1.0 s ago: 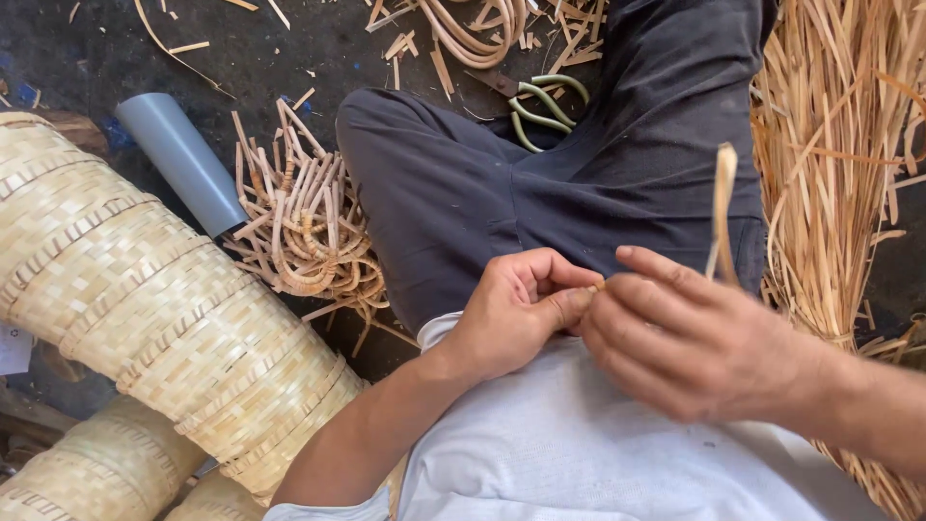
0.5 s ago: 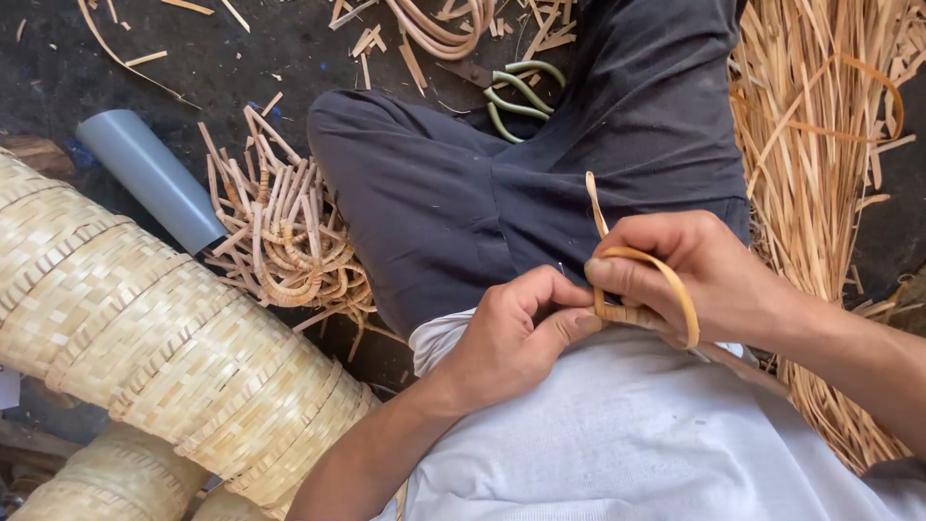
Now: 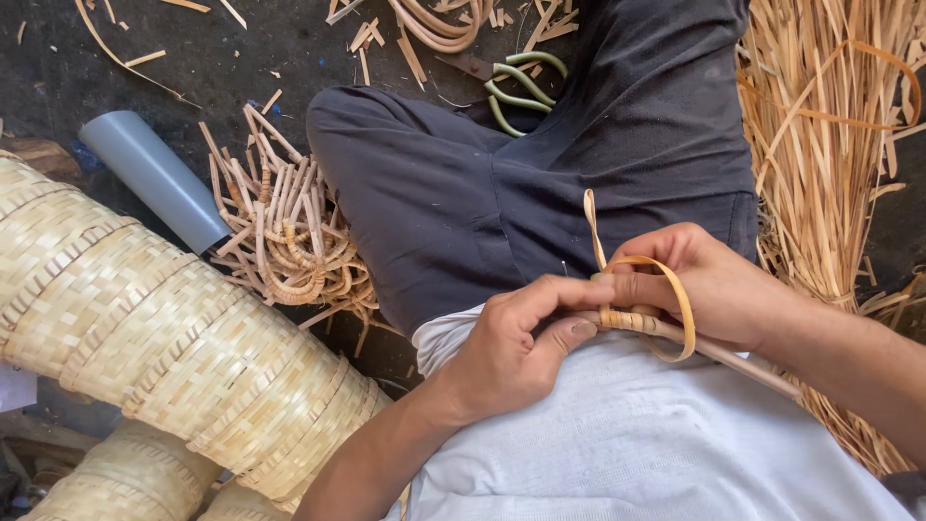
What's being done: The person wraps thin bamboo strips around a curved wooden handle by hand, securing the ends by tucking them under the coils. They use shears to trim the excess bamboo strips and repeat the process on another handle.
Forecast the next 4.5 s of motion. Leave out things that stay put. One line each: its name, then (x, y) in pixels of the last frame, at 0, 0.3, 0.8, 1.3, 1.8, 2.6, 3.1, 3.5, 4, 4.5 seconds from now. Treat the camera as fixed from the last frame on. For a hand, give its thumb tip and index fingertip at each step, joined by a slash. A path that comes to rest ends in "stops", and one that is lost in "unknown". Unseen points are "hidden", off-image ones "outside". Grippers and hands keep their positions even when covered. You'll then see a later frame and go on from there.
curved wooden handle: (654, 327) (649, 307) (609, 300) (610, 289) (604, 326) (643, 287) (655, 293) (639, 275) (536, 275) (570, 247)
thin bamboo wrapping strip: (680, 297) (696, 299) (670, 303) (562, 325) (625, 367) (674, 327) (683, 235) (669, 338) (555, 301) (571, 302)
left hand: (590, 324)/(603, 294) (582, 317)/(594, 297) (523, 316)/(535, 301) (544, 295)/(552, 290) (579, 337)/(577, 330) (560, 290)/(572, 273) (563, 290)/(577, 275) (549, 283)/(558, 268) (447, 339)/(447, 317) (503, 281)/(507, 264)
right hand: (601, 284)/(606, 309) (645, 294)/(637, 316) (809, 320)/(802, 294) (608, 371)/(572, 341) (585, 306)/(587, 282) (683, 300)/(672, 250) (771, 279)/(765, 263) (744, 370)/(733, 346) (598, 326)/(584, 296) (622, 341)/(607, 313)

